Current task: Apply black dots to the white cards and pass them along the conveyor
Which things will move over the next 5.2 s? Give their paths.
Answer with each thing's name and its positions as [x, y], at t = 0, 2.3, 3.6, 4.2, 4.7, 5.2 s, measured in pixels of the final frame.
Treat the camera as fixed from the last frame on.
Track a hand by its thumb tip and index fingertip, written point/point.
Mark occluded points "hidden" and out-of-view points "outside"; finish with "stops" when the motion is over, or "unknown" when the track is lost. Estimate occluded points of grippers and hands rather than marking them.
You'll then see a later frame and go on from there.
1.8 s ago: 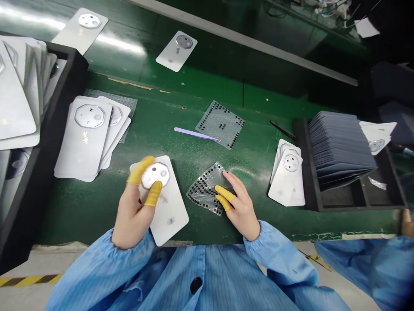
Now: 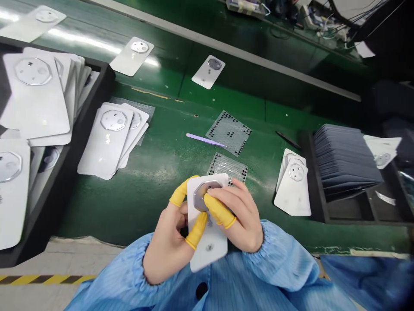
white card with octagonal camera ring: [208, 221] hidden [299, 186] stops
white card with octagonal camera ring: [208, 72] hidden [206, 220] [199, 208] [206, 210] [206, 214]
clear sheet of black dots: [227, 175] [227, 175] [221, 189] [218, 184] [223, 174] [223, 174]
left hand: [212, 217]/[201, 179] [202, 188]/[206, 180] [220, 207]/[217, 204] [206, 199]/[204, 194] [208, 220]/[177, 174] [209, 207]/[177, 171]

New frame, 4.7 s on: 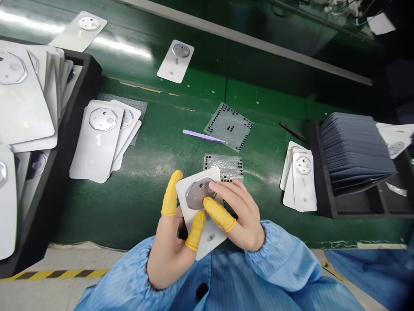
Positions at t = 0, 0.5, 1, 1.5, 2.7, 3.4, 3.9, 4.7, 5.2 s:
left hand: [208, 223]/[173, 176] [208, 211]/[173, 172] [203, 208]/[178, 168] [205, 205]/[195, 175] [207, 213]/[218, 203] [206, 205]/[213, 192] [203, 205]/[196, 177] [197, 208]/[177, 174] [203, 216]/[187, 179]
right hand: [215, 215]/[201, 210] [224, 217]/[208, 197] [236, 195]/[221, 194] [235, 197]/[217, 192] [226, 212]/[209, 205] [218, 196]/[214, 194] [215, 210]/[207, 202] [216, 223]/[209, 203] [220, 221]/[210, 203]

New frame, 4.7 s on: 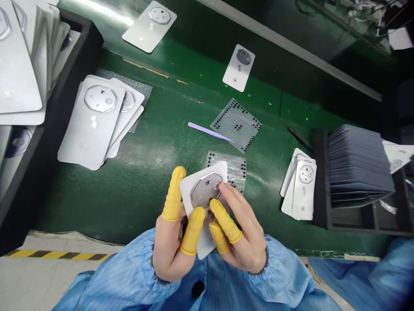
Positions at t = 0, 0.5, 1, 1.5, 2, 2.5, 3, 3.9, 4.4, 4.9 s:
white card with octagonal camera ring: [206, 208] [209, 207] [211, 214] [210, 217] [207, 211] [203, 207] [197, 202] [133, 143] [96, 129] [96, 129]
clear sheet of black dots: [227, 174] [227, 174] [227, 174] [227, 174] [227, 174] [227, 174] [227, 174] [227, 174] [225, 177] [231, 190]
left hand: [199, 210]/[181, 171] [203, 219]/[193, 179] [203, 207]/[181, 167] [213, 204]/[195, 168] [216, 200]/[208, 181] [214, 198]/[205, 186] [213, 195]/[206, 184] [138, 129]/[138, 120] [167, 143]/[163, 132] [227, 205]/[218, 194]
right hand: [217, 228]/[212, 206] [220, 225]/[213, 206] [223, 226]/[220, 204] [225, 215]/[242, 197] [223, 209]/[234, 196] [217, 209]/[223, 197] [214, 198]/[216, 177] [212, 190]/[217, 173] [220, 185]/[214, 181] [228, 206]/[223, 201]

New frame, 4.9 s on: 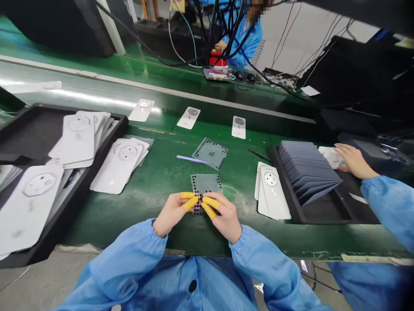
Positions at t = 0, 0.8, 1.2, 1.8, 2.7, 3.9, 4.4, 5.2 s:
white card with octagonal camera ring: [239, 127] [239, 127] [248, 128] [237, 127] [222, 206] [219, 204] [168, 187] [200, 217]
clear sheet of black dots: [207, 193] [209, 190] [211, 189] [214, 190] [211, 180] [211, 180] [211, 180] [207, 186]
left hand: [203, 201]/[201, 201] [201, 199]/[197, 196] [249, 127]/[241, 119] [239, 126]/[234, 122] [228, 197]/[221, 184] [216, 216]/[222, 205] [179, 189]/[162, 169] [210, 204]/[211, 206]
right hand: [207, 205]/[201, 200] [211, 197]/[207, 195] [214, 195]/[212, 190] [222, 193]/[219, 185] [232, 190]/[231, 183] [226, 213]/[225, 190] [217, 206]/[216, 187] [215, 205]/[208, 200]

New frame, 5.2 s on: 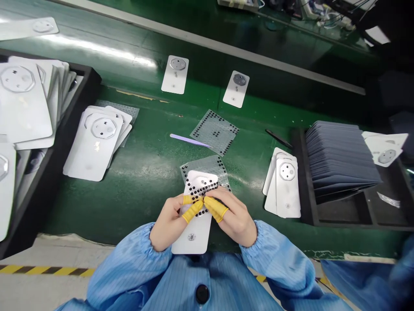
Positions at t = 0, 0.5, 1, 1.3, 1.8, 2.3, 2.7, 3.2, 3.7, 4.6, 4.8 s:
white card with octagonal camera ring: [195, 213] [193, 209] [191, 215] [196, 210] [201, 212] [203, 218] [204, 220] [213, 216] [296, 178] [290, 182] [290, 182]
white card with octagonal camera ring: [236, 89] [236, 89] [236, 89] [236, 89] [236, 89] [236, 89] [236, 89] [236, 89] [236, 89] [277, 88] [272, 88]
left hand: [208, 207]/[209, 206] [198, 202]/[201, 201] [193, 215]/[178, 179] [197, 215]/[190, 181] [201, 217]/[193, 182] unknown
right hand: [213, 206]/[205, 202] [212, 195]/[207, 191] [203, 208]/[190, 198] [203, 214]/[194, 202] [205, 216]/[198, 194] [208, 214]/[199, 190] [211, 213]/[199, 198] [219, 203]/[225, 179] unknown

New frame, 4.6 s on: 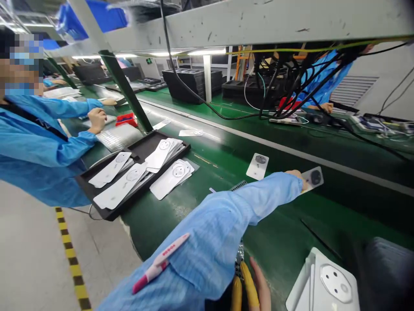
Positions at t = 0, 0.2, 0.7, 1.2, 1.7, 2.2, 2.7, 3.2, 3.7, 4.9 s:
white card with octagonal camera ring: [307, 182] [298, 183] [205, 238] [211, 253] [213, 248] [203, 253] [210, 260] [209, 261] [202, 259] [174, 260]
clear sheet of black dots: [239, 255] [222, 243] [218, 248] [215, 249] [221, 248] [218, 232] [218, 232] [218, 232] [218, 232] [217, 237]
left hand: [319, 178]/[314, 175] [294, 193]/[291, 188] [198, 241]/[203, 241] [209, 261]/[213, 263] [206, 256]/[211, 260] [195, 256]/[197, 222] [201, 270]/[204, 236] [205, 272]/[207, 235] [204, 241]/[208, 227] [189, 239]/[193, 224]
right hand: [242, 284]/[249, 263] [226, 278]/[220, 269] [226, 283]/[225, 260] [216, 270]/[209, 253] [218, 256]/[214, 248] [216, 250]/[215, 237] [211, 262]/[212, 240] [203, 264]/[215, 233] [209, 262]/[211, 238] [225, 262]/[223, 242]

